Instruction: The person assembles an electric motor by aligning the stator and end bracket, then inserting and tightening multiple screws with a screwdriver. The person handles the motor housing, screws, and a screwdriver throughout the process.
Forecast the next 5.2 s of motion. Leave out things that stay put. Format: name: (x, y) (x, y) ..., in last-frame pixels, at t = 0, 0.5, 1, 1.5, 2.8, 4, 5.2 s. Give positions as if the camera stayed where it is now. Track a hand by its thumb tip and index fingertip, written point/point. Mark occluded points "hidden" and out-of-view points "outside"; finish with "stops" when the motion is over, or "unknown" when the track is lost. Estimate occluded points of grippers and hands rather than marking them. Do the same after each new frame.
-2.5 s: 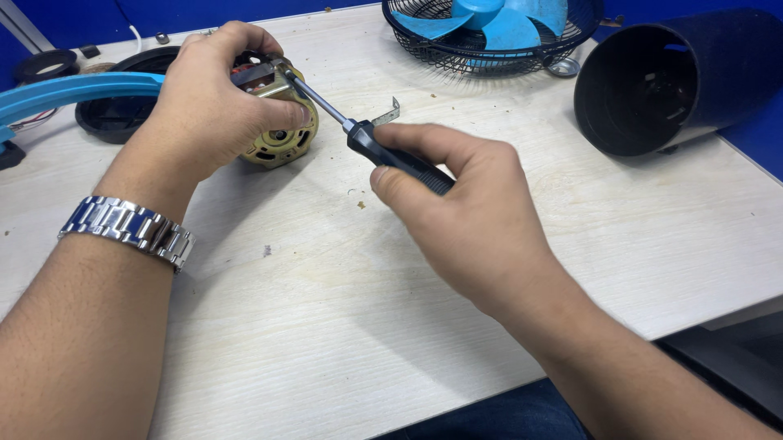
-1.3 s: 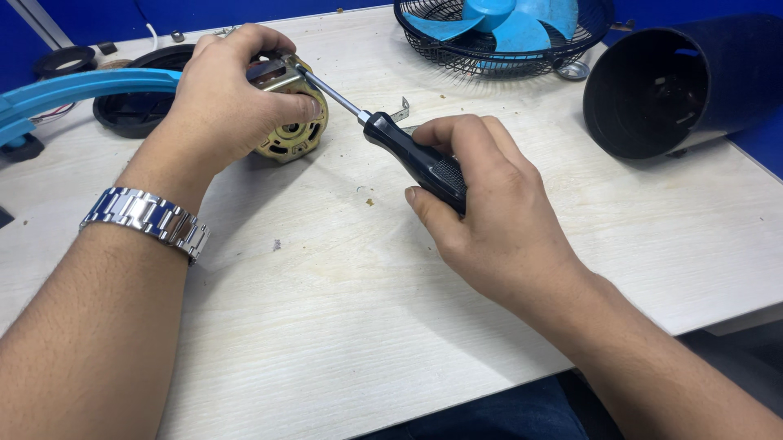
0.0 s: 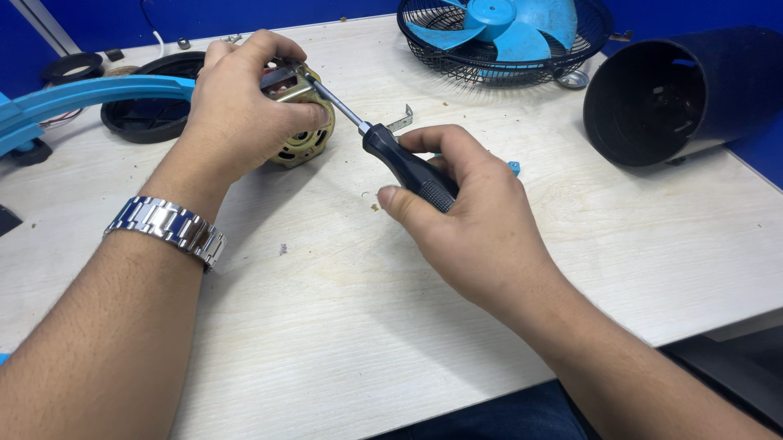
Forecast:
brass-colored electric motor: (291, 114) (292, 115) (294, 112) (298, 113) (265, 70) (301, 62) (301, 58)
black-handled screwdriver: (387, 145) (389, 147) (389, 148) (388, 149) (352, 205) stops
long metal screw: hidden hidden hidden hidden hidden (355, 94) (359, 64)
left hand: (331, 118)/(301, 62) (330, 120)/(304, 62) (329, 118)/(305, 58) (331, 120)/(307, 61) (217, 21)/(257, 24) (266, 26)/(308, 34) (262, 28)/(312, 34)
right hand: (383, 198)/(405, 158) (403, 204)/(410, 168) (392, 205)/(407, 167) (402, 190)/(403, 171) (388, 200)/(398, 182) (369, 83)/(364, 91) (363, 68)/(361, 63)

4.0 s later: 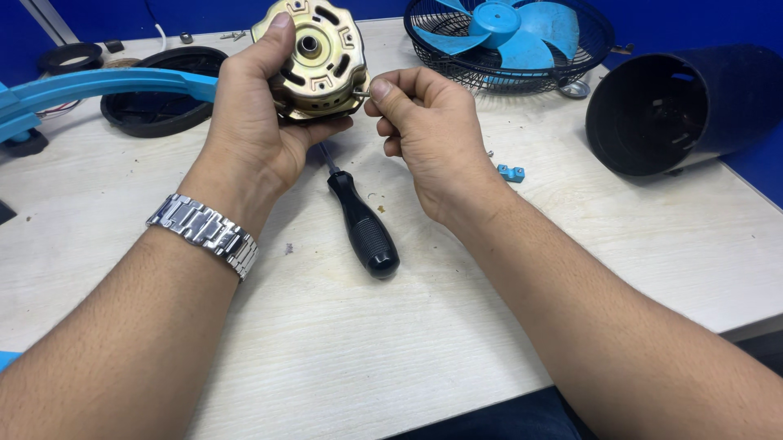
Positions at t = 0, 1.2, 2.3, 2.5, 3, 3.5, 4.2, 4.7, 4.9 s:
brass-colored electric motor: (311, 61) (311, 57) (316, 58) (315, 59) (325, 54) (317, 48) (327, 48) (376, 64) (375, 62)
long metal screw: (362, 94) (369, 64) hidden hidden hidden (365, 105) hidden hidden hidden
left hand: (279, 25)/(318, 34) (275, 26)/(321, 34) (324, 57)/(282, 33) (324, 60)/(281, 33) (330, 53)/(310, 35) (342, 56)/(291, 28) (346, 107)/(285, 9) (348, 105)/(347, 5) (339, 99)/outside
right hand: (377, 84)/(371, 91) (373, 69)/(370, 64) (374, 78)/(373, 69) (376, 81)/(379, 73) (399, 79)/(401, 69) (378, 84)/(366, 84) (385, 102)/(373, 93) (407, 114)/(368, 110) (396, 117)/(358, 114)

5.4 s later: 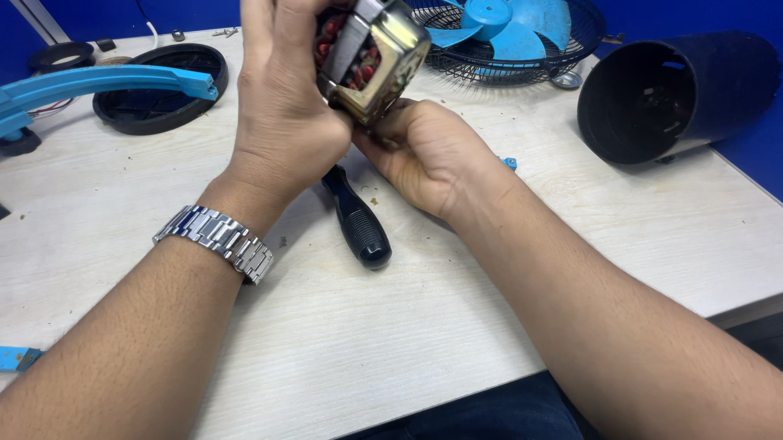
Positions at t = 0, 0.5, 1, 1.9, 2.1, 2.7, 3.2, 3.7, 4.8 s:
brass-colored electric motor: (369, 59) (308, 40) (299, 39) (327, 49) (329, 52) (337, 54) (312, 57) (339, 61) (297, 77)
long metal screw: hidden hidden hidden (383, 68) (382, 73) (366, 86) (354, 96) hidden hidden
left hand: (349, 95)/(337, 3) (340, 92)/outside (332, 70)/(266, 18) (355, 97)/(282, 33) (355, 102)/(282, 32) (361, 100)/(292, 33) (312, 41)/(331, 50) (313, 49)/(339, 55) (279, 44)/(261, 39)
right hand: (377, 112)/(354, 107) (439, 139)/(425, 130) (449, 156)/(454, 149) (399, 66)/(389, 61) (392, 69)/(386, 65) (408, 70)/(401, 71) (369, 90)/(344, 78) (345, 109)/(387, 6) (306, 109)/(318, 38)

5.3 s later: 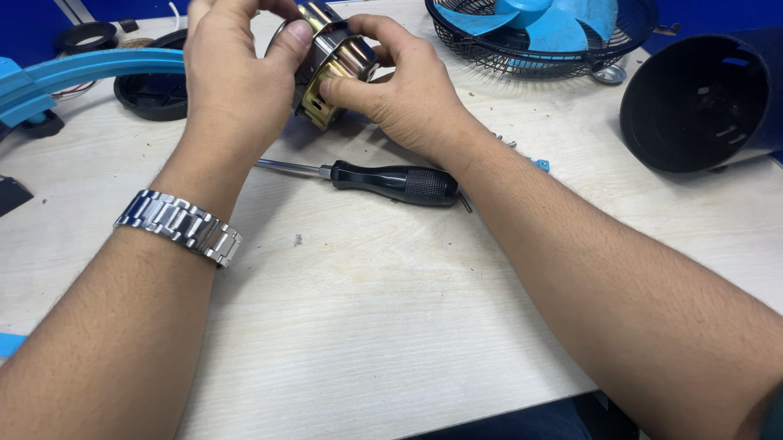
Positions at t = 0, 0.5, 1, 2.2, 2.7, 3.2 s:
small metal nut: hidden (531, 168) (531, 168) hidden (503, 103) (365, 50)
left hand: (305, 25)/(291, 14) (302, 39)/(301, 46) (333, 53)/(314, 43) (336, 63)/(315, 43) (332, 65)/(312, 44) (344, 67)/(315, 47)
right hand: (325, 91)/(347, 26) (443, 62)/(441, 48) (542, 133)/(535, 123) (527, 175)/(531, 162) (507, 114)/(509, 116) (370, 47)/(371, 34)

